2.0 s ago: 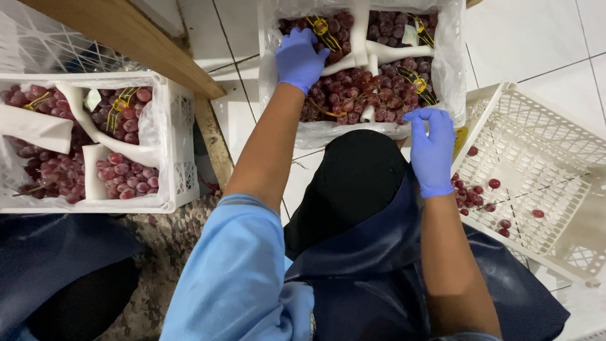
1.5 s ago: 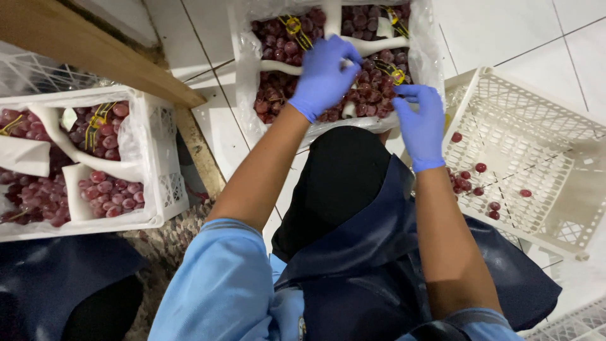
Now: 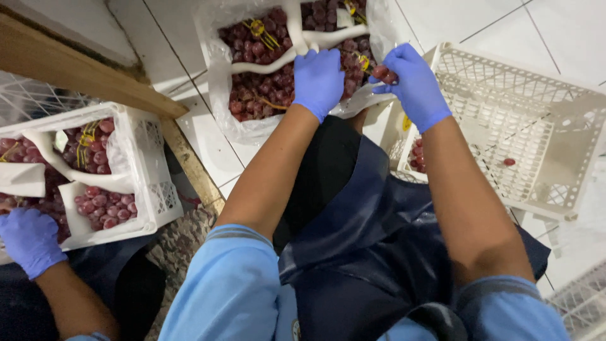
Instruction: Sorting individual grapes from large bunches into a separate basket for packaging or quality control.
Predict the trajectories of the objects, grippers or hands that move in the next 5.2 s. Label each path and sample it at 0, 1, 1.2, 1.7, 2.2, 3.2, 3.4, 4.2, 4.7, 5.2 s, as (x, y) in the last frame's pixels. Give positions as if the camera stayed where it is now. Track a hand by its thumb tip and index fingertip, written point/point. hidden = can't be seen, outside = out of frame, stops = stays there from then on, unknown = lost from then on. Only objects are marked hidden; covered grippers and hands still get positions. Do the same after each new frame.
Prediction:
bunch of red grapes: (349, 74) (351, 81) (351, 81) hidden hidden hidden (366, 77) (359, 81) (356, 81) (355, 74)
small sprig of red grapes: (383, 74) (440, 130) (462, 148) hidden hidden hidden hidden hidden hidden hidden
left hand: (337, 71)/(334, 69) (446, 133)/(445, 133) (456, 147)/(455, 148) (371, 62)/(373, 64) (343, 60)/(345, 63) (362, 71)/(362, 71) (359, 66)/(360, 65) (362, 66)/(363, 68) (360, 62)/(356, 70) (354, 57)/(350, 68)
right hand: (387, 63)/(389, 65) (469, 132)/(468, 135) (462, 146)/(461, 150) (437, 104)/(437, 109) (348, 83)/(347, 80) (378, 69)/(375, 66) (412, 58)/(414, 49) (371, 66)/(375, 73) (375, 63)/(367, 65) (370, 75)/(368, 72)

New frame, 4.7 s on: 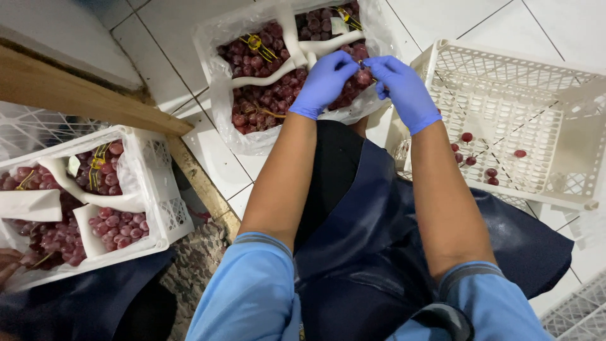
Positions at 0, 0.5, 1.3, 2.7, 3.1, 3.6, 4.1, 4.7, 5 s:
bunch of red grapes: (354, 83) (352, 76) (350, 70) (357, 71) (354, 68) (352, 67) (358, 66) (355, 67) (358, 73)
small cluster of red grapes: hidden hidden hidden hidden (385, 83) (372, 86) (382, 88) (394, 91) (438, 115)
left hand: (357, 64)/(354, 73) (350, 60)/(348, 71) (363, 68)/(366, 61) (370, 73)/(358, 81) (366, 65)/(357, 74) (365, 64)/(368, 62) (370, 65)/(357, 76) (365, 68)/(359, 69) (365, 74)/(365, 69)
right hand: (372, 63)/(364, 66) (368, 76)/(365, 73) (370, 76)/(366, 71) (376, 85)/(373, 81) (393, 61)/(372, 67) (376, 66)/(361, 66) (370, 80)/(377, 81) (396, 68)/(386, 65) (454, 101)/(426, 89)

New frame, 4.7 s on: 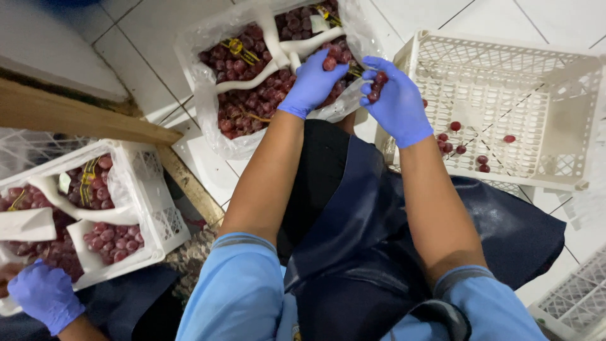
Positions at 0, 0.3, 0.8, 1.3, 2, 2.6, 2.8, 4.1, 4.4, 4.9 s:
small cluster of red grapes: (377, 86) (422, 108) (463, 124) (464, 129) (466, 136) (466, 130) (475, 118) (387, 117) hidden hidden
left hand: (347, 65)/(342, 66) (348, 71)/(349, 66) (352, 71)/(353, 67) (352, 70)/(354, 64) (354, 70)/(355, 63) (354, 70)/(354, 63) (353, 70)/(354, 63) (349, 69)/(351, 65) (344, 72)/(342, 68) (347, 67)/(329, 71)
right hand: (377, 64)/(367, 61) (437, 93)/(409, 82) (447, 130)/(447, 134) (436, 135)/(451, 135) (465, 128)/(459, 117) (476, 117)/(472, 117) (477, 115)/(477, 109) (388, 118)/(385, 114) (370, 122)/(366, 116) (375, 116)/(376, 123)

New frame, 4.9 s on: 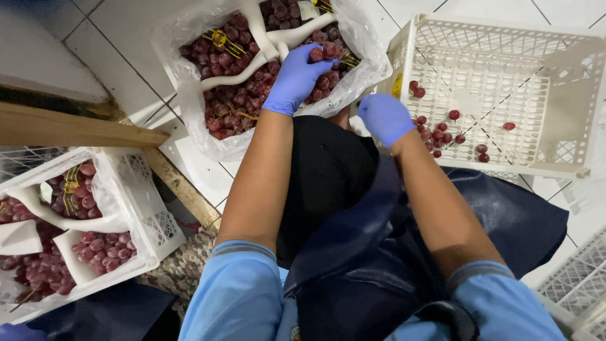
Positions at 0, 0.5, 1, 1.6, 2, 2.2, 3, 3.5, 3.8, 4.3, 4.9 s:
bunch of red grapes: (326, 59) (324, 54) (323, 54) (326, 66) (328, 65) (326, 63) (334, 71) (330, 80) (327, 91) stops
left hand: (334, 61)/(315, 65) (333, 63)/(326, 58) (330, 64)/(324, 56) (335, 70)/(333, 66) (341, 68)/(336, 69) (337, 62)/(335, 63) (333, 76)/(335, 76) (337, 85)/(338, 82) (341, 81)/(340, 77) stops
right hand: (366, 110)/(367, 117) (330, 73)/(334, 70) (338, 72)/(337, 66) (356, 68)/(344, 41) (344, 68)/(343, 64) (344, 66)/(341, 63) (343, 70)/(347, 69) (338, 81)/(343, 81) (341, 81)/(342, 78) (340, 83)/(340, 77) (340, 78)/(340, 74)

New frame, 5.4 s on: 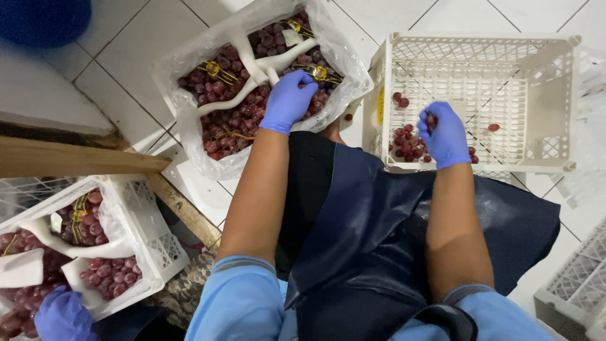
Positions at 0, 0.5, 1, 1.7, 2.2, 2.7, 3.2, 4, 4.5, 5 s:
bunch of red grapes: (315, 100) (316, 98) (306, 112) (314, 107) (315, 106) (315, 105) (312, 104) (271, 49) (278, 34) (255, 78)
left hand: (317, 87)/(315, 89) (313, 88)/(310, 89) (314, 83)/(313, 80) (319, 93)/(320, 89) (314, 99)/(315, 103) (313, 84)/(316, 87) (305, 104)/(306, 102) (261, 38)/(262, 44) (260, 7)/(258, 16) (278, 58)/(278, 53)
right hand: (426, 107)/(430, 109) (419, 115)/(418, 113) (302, 100)/(314, 88) (318, 91)/(319, 87) (316, 101)/(318, 96) (370, 74)/(373, 70) (411, 128)/(414, 127) (419, 129)/(416, 131) (366, 95)/(365, 97) (325, 91)/(322, 82)

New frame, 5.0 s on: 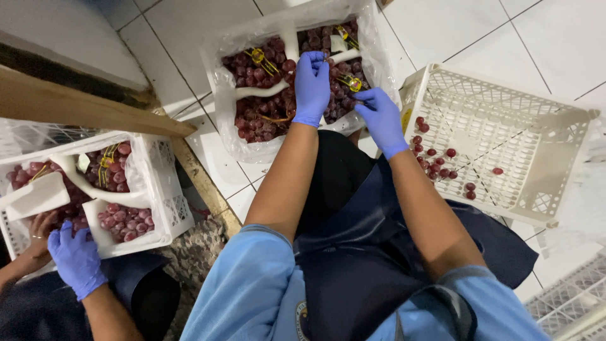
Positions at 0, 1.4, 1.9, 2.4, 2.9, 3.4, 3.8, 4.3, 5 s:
bunch of red grapes: (295, 76) (335, 84) (328, 79) (341, 87) (308, 88) (304, 92) stops
left hand: (322, 63)/(323, 58) (330, 69)/(333, 67) (319, 76)/(320, 77) (343, 78)/(342, 78) (349, 89)/(348, 91) (351, 96)/(349, 99) (353, 99)/(349, 102) (353, 104)/(349, 109) (351, 96)/(347, 96)
right hand: (357, 106)/(357, 97) (453, 160)/(446, 145) (458, 131)/(460, 126) (377, 90)/(380, 79) (361, 96)/(358, 85) (352, 101)/(358, 97) (353, 102)/(357, 102) (353, 108)/(355, 105) (395, 105)/(397, 104)

